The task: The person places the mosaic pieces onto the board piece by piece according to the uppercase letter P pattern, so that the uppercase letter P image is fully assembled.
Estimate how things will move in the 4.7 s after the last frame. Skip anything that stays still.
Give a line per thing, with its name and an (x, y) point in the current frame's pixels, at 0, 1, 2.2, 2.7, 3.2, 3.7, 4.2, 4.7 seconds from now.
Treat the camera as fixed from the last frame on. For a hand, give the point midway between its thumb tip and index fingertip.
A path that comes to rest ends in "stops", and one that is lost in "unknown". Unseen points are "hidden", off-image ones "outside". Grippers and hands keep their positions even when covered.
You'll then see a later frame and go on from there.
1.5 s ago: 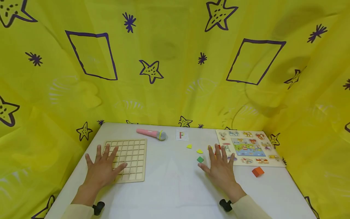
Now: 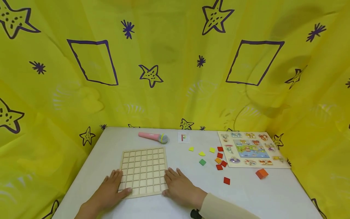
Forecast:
wooden grid board: (143, 172) (175, 178) stops
left hand: (128, 181) (156, 177) (156, 173) stops
right hand: (166, 185) (198, 189) (198, 187) (198, 187) (201, 169) (203, 152) stops

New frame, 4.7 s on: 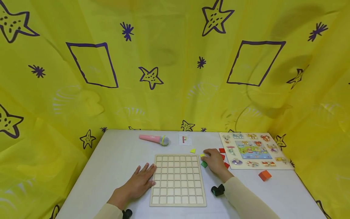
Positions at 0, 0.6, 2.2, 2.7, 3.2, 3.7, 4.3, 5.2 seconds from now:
yellow mosaic tile: (203, 155) (202, 156) (190, 154) (186, 160) (184, 163) stops
right hand: (206, 155) (204, 157) (193, 154) (188, 161) (185, 164) (185, 166) (186, 164) (190, 160)

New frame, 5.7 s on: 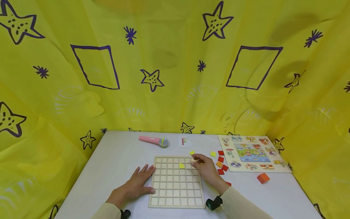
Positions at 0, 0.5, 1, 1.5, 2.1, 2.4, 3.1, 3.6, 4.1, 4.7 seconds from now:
orange mosaic tile: (220, 164) (220, 164) (220, 164) (220, 164) (219, 163) (217, 164) (218, 159) (210, 155) (195, 154) (181, 161)
right hand: (194, 160) (209, 158) (222, 160) (225, 160) (222, 165) (222, 166) (222, 161) (214, 156) (199, 155) (185, 162)

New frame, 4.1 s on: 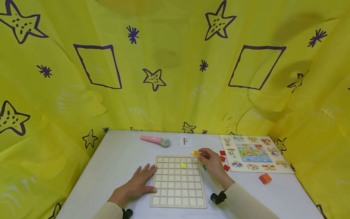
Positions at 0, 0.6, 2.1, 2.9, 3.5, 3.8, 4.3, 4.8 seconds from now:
orange mosaic tile: (196, 153) (183, 160) (178, 165) stops
right hand: (201, 155) (186, 161) (181, 166) (183, 163) (193, 161) (207, 161) (226, 170) (232, 183)

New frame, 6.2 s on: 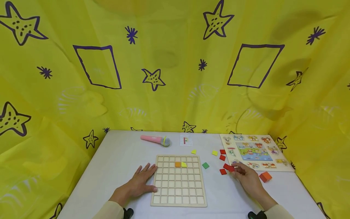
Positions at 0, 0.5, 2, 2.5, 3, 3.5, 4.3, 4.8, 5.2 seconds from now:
red mosaic tile: (231, 169) (220, 162) (180, 157) (174, 159) (173, 161) stops
right hand: (235, 170) (225, 163) (184, 159) (177, 161) (176, 163) (175, 165) (175, 164) (177, 161) (189, 157)

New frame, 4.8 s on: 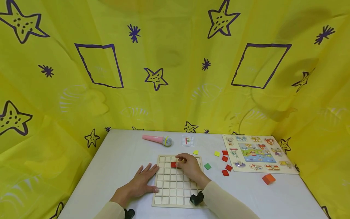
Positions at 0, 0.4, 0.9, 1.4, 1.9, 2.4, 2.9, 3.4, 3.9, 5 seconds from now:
red mosaic tile: (225, 173) (225, 173) (225, 173) (225, 173) (221, 175) (221, 175) (219, 169) (210, 164) (196, 163) (175, 168)
right hand: (179, 161) (191, 158) (225, 165) (229, 174) (225, 175) (224, 177) (222, 171) (213, 166) (199, 165) (178, 169)

